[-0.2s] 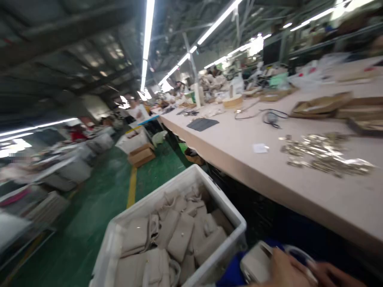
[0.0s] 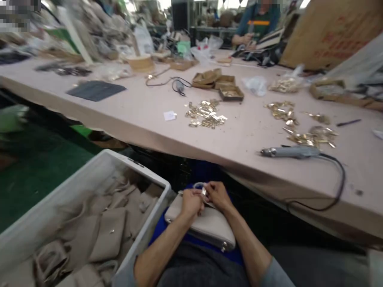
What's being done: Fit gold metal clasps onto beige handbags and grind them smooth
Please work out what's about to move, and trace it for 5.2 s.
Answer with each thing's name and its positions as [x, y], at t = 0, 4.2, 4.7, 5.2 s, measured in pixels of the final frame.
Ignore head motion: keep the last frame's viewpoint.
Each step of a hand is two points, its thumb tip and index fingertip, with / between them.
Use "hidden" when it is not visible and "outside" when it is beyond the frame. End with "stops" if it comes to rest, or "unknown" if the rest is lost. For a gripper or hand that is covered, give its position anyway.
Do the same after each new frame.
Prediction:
beige handbag: [200, 223] hidden hidden [194, 199]
right hand: [206, 183]/[209, 194] [198, 129]/[199, 130] unknown

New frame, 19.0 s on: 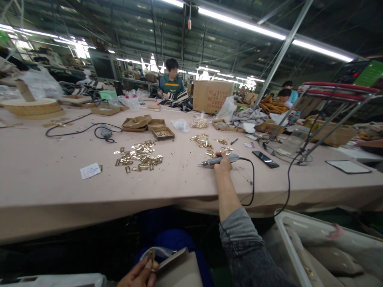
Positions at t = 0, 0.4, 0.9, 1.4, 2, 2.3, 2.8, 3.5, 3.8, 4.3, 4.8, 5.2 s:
beige handbag: hidden hidden hidden [177, 271] outside outside outside outside outside outside outside outside
gray corded rotary tool: [221, 160] [220, 160] [220, 160] [221, 162] [180, 214] [177, 216] stops
right hand: [223, 148]/[224, 154] [222, 148]/[223, 154] [222, 148]/[223, 154] [222, 148]/[224, 154] [172, 203]/[177, 202] [169, 204]/[174, 204] stops

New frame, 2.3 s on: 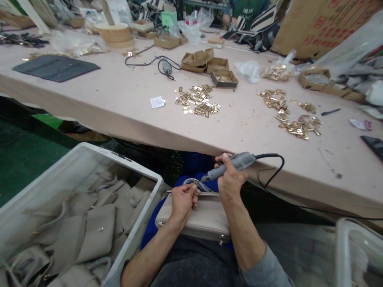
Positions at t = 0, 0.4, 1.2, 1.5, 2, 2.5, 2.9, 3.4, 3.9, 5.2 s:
right hand: [225, 153]/[228, 155] [225, 154]/[228, 156] [225, 154]/[228, 156] [225, 154]/[228, 156] [226, 154]/[229, 156] [227, 154]/[229, 157] [228, 155]/[231, 157] [228, 157]/[231, 159] [224, 158]/[228, 159] [219, 159]/[223, 160]

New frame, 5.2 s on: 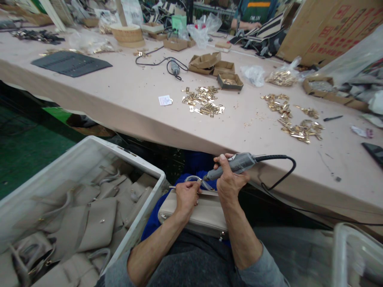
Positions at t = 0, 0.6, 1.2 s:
gray corded rotary tool: [231, 167] [226, 165] [211, 166]
right hand: [223, 155]/[226, 156] [214, 156]/[219, 156] [192, 167]/[201, 162]

